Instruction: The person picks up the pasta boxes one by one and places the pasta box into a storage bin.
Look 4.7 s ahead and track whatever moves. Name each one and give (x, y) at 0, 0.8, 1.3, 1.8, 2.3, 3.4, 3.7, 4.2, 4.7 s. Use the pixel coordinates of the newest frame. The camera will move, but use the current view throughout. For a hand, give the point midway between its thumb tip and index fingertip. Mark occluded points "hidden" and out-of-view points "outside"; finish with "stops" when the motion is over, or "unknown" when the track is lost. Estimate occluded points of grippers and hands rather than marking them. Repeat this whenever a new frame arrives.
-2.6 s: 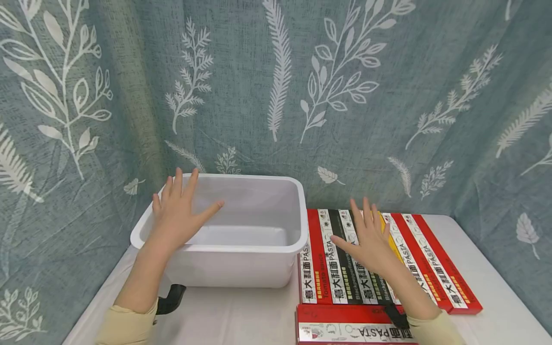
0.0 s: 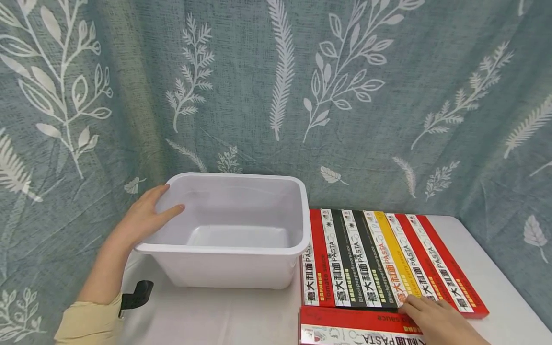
red pasta box: (373, 329) (368, 323) (370, 316) (358, 305) (324, 233) (245, 223) (242, 227) (241, 230) (240, 240)
right hand: (384, 331) (389, 312) (395, 293) (389, 279) (370, 221) (267, 200) (253, 206) (239, 216) (238, 212)

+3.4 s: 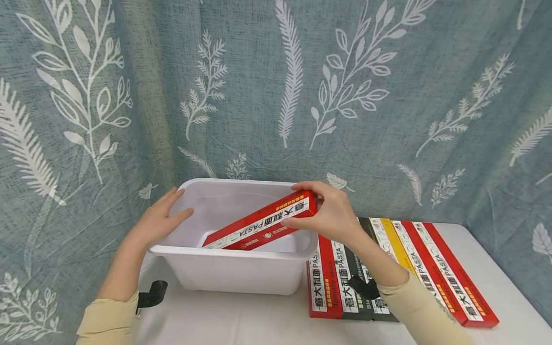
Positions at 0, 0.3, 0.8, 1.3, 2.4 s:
red pasta box: (257, 225) (253, 229) (252, 233) (251, 242) hidden
right hand: (278, 203) (264, 209) (250, 218) (249, 215) (350, 236)

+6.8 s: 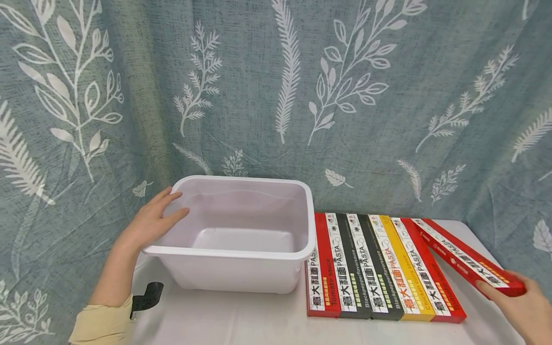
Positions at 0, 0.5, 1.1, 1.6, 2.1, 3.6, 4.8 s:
red pasta box: (461, 259) (471, 253) (445, 234) (393, 218) (346, 213) (271, 220) (241, 234)

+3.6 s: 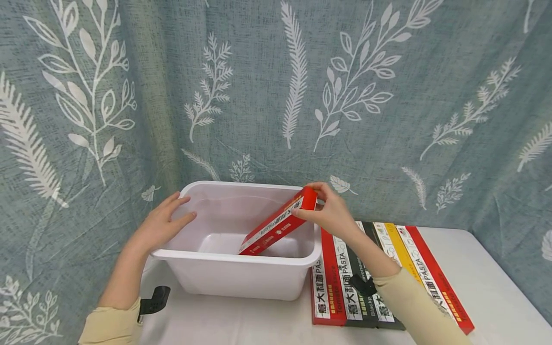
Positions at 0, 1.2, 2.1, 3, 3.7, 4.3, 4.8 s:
red pasta box: (276, 225) (245, 238) stops
left hand: (185, 204) (190, 194) unknown
right hand: (288, 197) (301, 193) (344, 228) (399, 263) (432, 307) (428, 310) (425, 309)

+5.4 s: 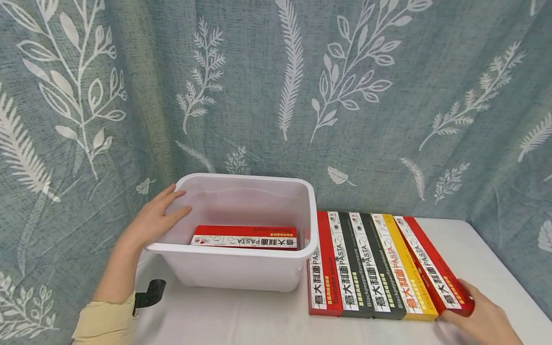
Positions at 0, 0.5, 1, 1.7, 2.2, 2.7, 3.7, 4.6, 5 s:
red pasta box: (432, 263) (439, 255) (444, 249) (438, 233) (385, 216) (322, 229) (280, 233) (242, 243) (242, 243)
right hand: (430, 291) (455, 273) (468, 259) (472, 250) (436, 230) (378, 219) (305, 209) (302, 218) (328, 229)

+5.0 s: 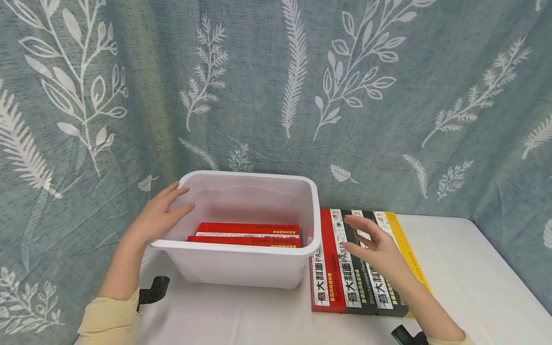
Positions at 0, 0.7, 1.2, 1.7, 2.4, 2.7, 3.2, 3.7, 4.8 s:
yellow pasta box: (405, 257) (405, 257) (405, 257) (402, 262) (404, 257) (403, 252) (404, 247) stops
right hand: (331, 228) (374, 252) (403, 280) (400, 289) (401, 288) (403, 286) (402, 285) (404, 287) (410, 282)

